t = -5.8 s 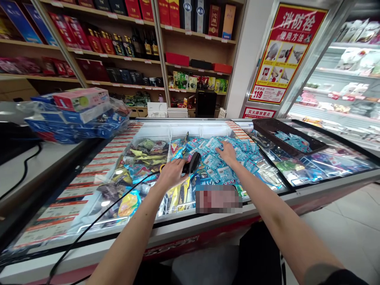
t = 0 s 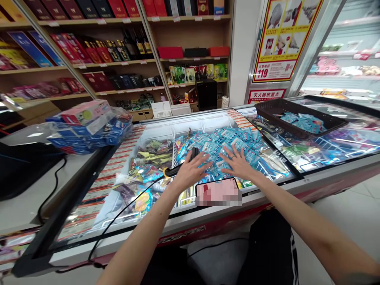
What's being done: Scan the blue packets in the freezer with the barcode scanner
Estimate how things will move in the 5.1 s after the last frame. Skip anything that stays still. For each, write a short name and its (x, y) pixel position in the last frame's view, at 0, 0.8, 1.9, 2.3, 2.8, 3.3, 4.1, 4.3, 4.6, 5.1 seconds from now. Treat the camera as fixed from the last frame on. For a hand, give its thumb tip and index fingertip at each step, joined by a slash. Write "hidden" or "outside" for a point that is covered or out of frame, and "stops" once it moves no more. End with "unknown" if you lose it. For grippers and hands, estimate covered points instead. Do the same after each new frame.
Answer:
black barcode scanner: (190, 158) (191, 157) (245, 125) (233, 137) (231, 133) (222, 141) (215, 140) (214, 140) (211, 147) (209, 145)
small blue packet: hidden hidden hidden (196, 143) (193, 139) stops
left hand: (205, 173)/(213, 163) (197, 166)/(192, 148) (194, 152)/(192, 148) (205, 145)/(196, 145) (195, 143)/(188, 134) (188, 141)/(185, 135) stops
right hand: (223, 170)/(220, 154) (225, 147)/(221, 138) (245, 126)/(239, 126) (234, 138)/(230, 139) (228, 139)/(228, 138) (221, 149)/(221, 146) (215, 148)/(214, 143) stops

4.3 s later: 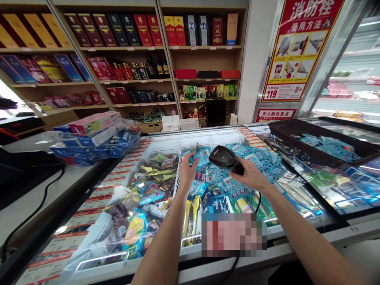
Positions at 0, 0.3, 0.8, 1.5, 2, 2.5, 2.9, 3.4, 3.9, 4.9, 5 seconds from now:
black barcode scanner: (227, 160) (223, 168) (220, 165) (223, 168) (223, 167) (226, 166) (226, 166) (226, 166) (226, 166) (221, 171) (221, 171)
small blue packet: (201, 158) (201, 158) (202, 160) (204, 161) (200, 160) (183, 167) (172, 171) (176, 173) (168, 176) stops
right hand: (231, 172)/(230, 163) (230, 178)/(230, 168) (231, 174)/(228, 164) (230, 177)/(229, 166) (231, 177)/(230, 167) (233, 177)/(233, 166) (233, 176)/(234, 166) (234, 175)/(233, 166) (234, 175)/(233, 167) (231, 180)/(227, 169) (230, 180)/(227, 170)

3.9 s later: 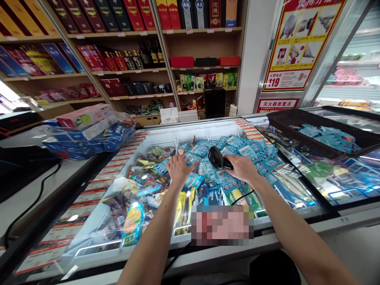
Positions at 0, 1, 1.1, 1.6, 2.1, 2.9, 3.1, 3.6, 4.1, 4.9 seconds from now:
black barcode scanner: (218, 159) (213, 165) (213, 165) (213, 165) (213, 165) (217, 162) stops
small blue packet: (191, 159) (185, 159) (185, 159) (187, 158) (179, 160) (166, 163) (163, 164) stops
small blue packet: hidden hidden hidden hidden hidden hidden hidden hidden (193, 163) (188, 155)
left hand: (197, 161)/(184, 156) (180, 158)/(182, 153) stops

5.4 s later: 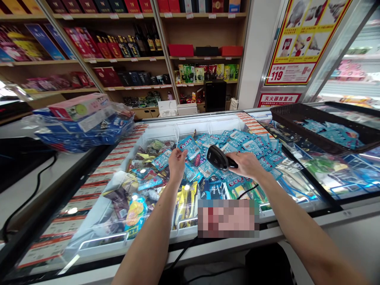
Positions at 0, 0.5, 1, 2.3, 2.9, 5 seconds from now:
small blue packet: (191, 149) (192, 149) (187, 149) (176, 155) stops
small blue packet: hidden hidden hidden (204, 160) (205, 160) (193, 150)
left hand: (187, 151)/(185, 153) (188, 151)/(184, 154) (183, 150)/(181, 149) (209, 163)/(203, 157) (210, 164)/(202, 156) (190, 152)/(186, 148)

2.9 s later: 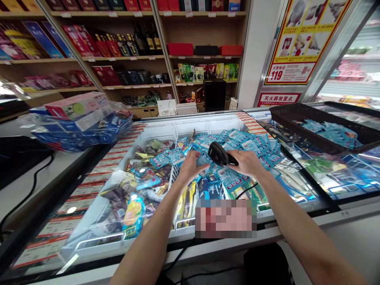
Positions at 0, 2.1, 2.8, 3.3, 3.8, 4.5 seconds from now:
small blue packet: (204, 160) (191, 150) (174, 151) stops
left hand: (208, 164)/(201, 156) (188, 152)/(184, 148) (171, 152)/(164, 144) (185, 155)/(183, 148) (203, 161)/(201, 155) (219, 179)/(212, 164)

